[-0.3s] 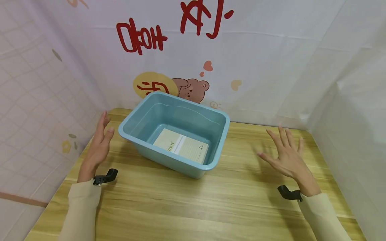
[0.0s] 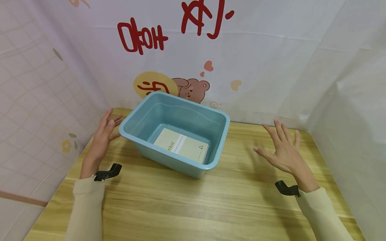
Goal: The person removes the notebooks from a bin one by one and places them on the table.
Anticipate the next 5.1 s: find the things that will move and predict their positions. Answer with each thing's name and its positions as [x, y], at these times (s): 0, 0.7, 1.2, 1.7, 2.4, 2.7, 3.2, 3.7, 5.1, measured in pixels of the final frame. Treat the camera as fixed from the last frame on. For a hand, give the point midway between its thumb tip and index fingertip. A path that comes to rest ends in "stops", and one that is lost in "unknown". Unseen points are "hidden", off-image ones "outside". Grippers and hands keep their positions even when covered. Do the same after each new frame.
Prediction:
left hand: [111, 114] [127, 120] [125, 124] stops
right hand: [261, 137] [244, 124] [227, 115] [207, 109] [180, 109] [168, 112] [156, 125] [153, 138] [161, 147]

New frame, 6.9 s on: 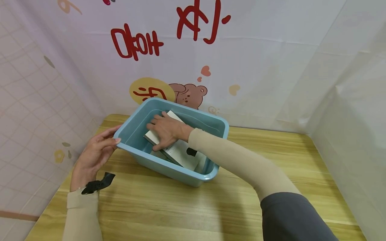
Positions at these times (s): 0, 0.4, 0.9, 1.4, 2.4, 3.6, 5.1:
cream Gambit notebook: [176, 143] [174, 139] [176, 134] [178, 129] [226, 111] [250, 143] [247, 149]
right hand: [150, 139] [147, 134] [149, 123] [155, 112] [206, 86] [235, 123] [234, 129]

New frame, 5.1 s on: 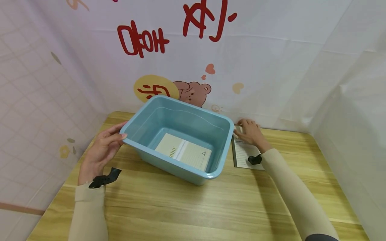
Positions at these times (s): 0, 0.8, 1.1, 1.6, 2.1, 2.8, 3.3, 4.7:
right hand: [237, 127] [238, 119] [239, 112] [234, 104] [221, 103] [195, 101] [173, 112] [154, 140]

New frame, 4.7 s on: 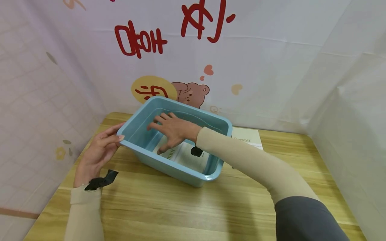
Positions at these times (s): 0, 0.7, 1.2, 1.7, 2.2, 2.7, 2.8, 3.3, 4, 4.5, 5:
cream Gambit notebook: [182, 153] [182, 153] [182, 153] [182, 155] [182, 154] [182, 152] [182, 151] [180, 147] [177, 140] [175, 130] [178, 125]
right hand: [152, 141] [153, 151] [156, 156] [158, 155] [160, 154] [158, 153] [158, 152] [155, 149] [149, 137] [149, 121] [152, 111]

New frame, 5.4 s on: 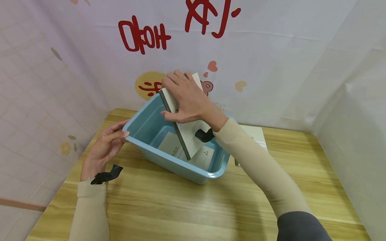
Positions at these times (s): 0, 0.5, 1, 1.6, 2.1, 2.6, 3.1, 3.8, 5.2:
cream Gambit notebook: [188, 116] [202, 108] [232, 101] [268, 119] [281, 133] [288, 144] [291, 148] [288, 150] [288, 150]
right hand: [161, 99] [174, 86] [208, 78] [254, 99] [266, 113] [269, 125] [268, 131] [269, 128] [249, 107]

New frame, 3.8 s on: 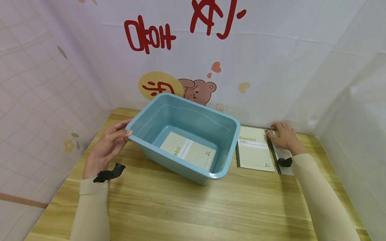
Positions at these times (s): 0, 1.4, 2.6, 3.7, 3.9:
right hand: [271, 130] [252, 108] [194, 101] [159, 129] [158, 134]

